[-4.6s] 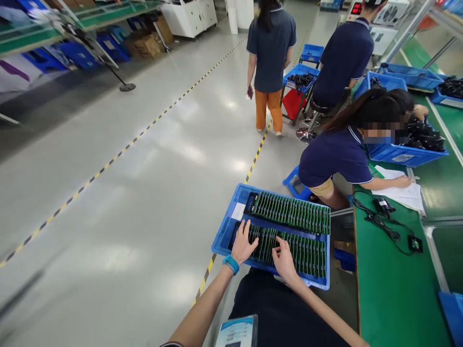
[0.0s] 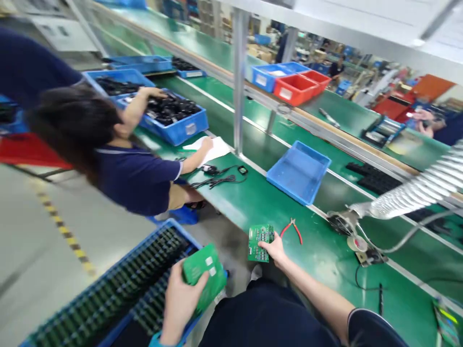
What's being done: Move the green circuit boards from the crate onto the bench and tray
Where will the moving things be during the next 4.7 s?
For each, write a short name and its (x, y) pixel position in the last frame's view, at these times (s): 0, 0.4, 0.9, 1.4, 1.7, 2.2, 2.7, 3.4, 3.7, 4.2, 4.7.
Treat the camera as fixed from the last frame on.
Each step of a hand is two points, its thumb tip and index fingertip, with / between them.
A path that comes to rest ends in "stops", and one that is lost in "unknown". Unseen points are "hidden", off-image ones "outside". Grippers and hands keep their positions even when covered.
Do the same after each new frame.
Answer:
stack of green circuit boards: (205, 274) (299, 242) (319, 241) (320, 249) (319, 245) (314, 236) (316, 234) stops
stack of green circuit boards: (260, 243) (315, 249) (327, 249) (327, 253) (328, 255) (327, 252) (335, 246) stops
stack of green circuit boards: (158, 294) (158, 294) (158, 294) (158, 294) (158, 294) (158, 294) (158, 294) (158, 294) (155, 303) (138, 313) (134, 315)
stack of green circuit boards: (187, 265) (187, 265) (187, 265) (187, 265) (187, 265) (187, 265) (187, 265) (187, 265) (184, 270) (173, 276) (164, 282)
left hand: (205, 270)/(190, 261) (307, 239)/(305, 227) (333, 246)/(328, 232) (327, 246)/(329, 244) (326, 241)/(326, 237) (322, 235)/(317, 227) (317, 233)/(314, 225) (134, 308)/(129, 308) (163, 296)/(138, 309) (157, 302)/(116, 315) (152, 305)/(122, 301)
right hand: (260, 243)/(265, 234) (318, 250)/(324, 245) (329, 249)/(334, 248) unknown

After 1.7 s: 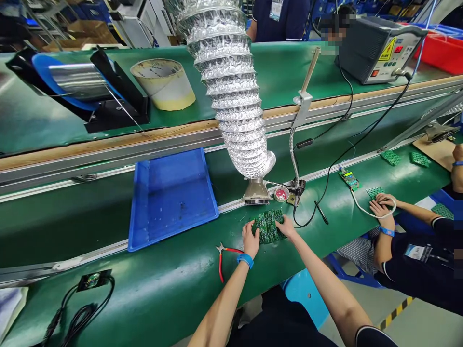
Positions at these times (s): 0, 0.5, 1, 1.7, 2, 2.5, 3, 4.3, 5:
stack of green circuit boards: (260, 228) (251, 226) stops
left hand: (257, 229)/(255, 223) (249, 229)/(243, 223) (241, 239)/(234, 232) outside outside outside outside outside outside
right hand: (275, 220)/(276, 218) (278, 210)/(282, 207) (269, 225)/(270, 217) outside outside outside outside outside outside/(195, 310)

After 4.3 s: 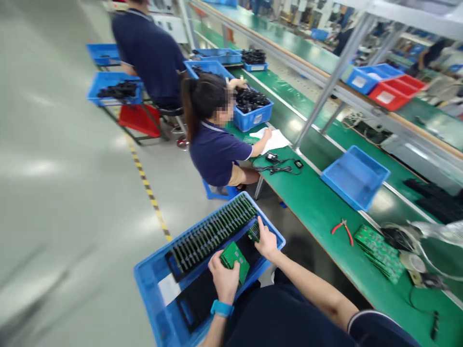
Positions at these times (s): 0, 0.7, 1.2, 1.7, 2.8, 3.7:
stack of green circuit boards: (234, 262) (332, 237) (350, 242) (325, 206) (364, 221) (353, 204)
stack of green circuit boards: (255, 232) (345, 235) (387, 250) (366, 230) (369, 233) (370, 220)
left hand: (234, 260)/(224, 252) (329, 234)/(329, 222) (348, 236)/(347, 227) (323, 204)/(323, 196) (365, 221)/(359, 216) (342, 207)/(342, 205)
right hand: (260, 243)/(261, 217) (341, 243)/(358, 230) (383, 253)/(404, 248) (363, 231)/(378, 226) (370, 233)/(381, 235) (355, 226)/(348, 223)

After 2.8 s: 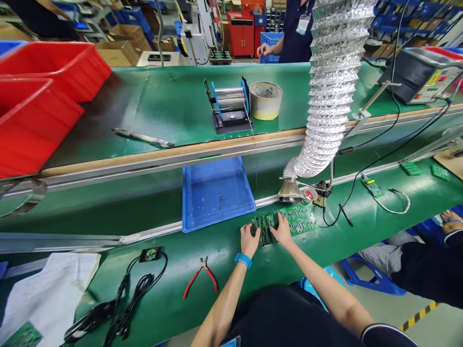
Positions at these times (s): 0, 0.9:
stack of green circuit boards: (258, 231) (229, 248)
stack of green circuit boards: (271, 227) (257, 238)
left hand: (258, 228)/(252, 223) (224, 273)/(223, 265)
right hand: (272, 226)/(279, 213) (253, 269)/(249, 267)

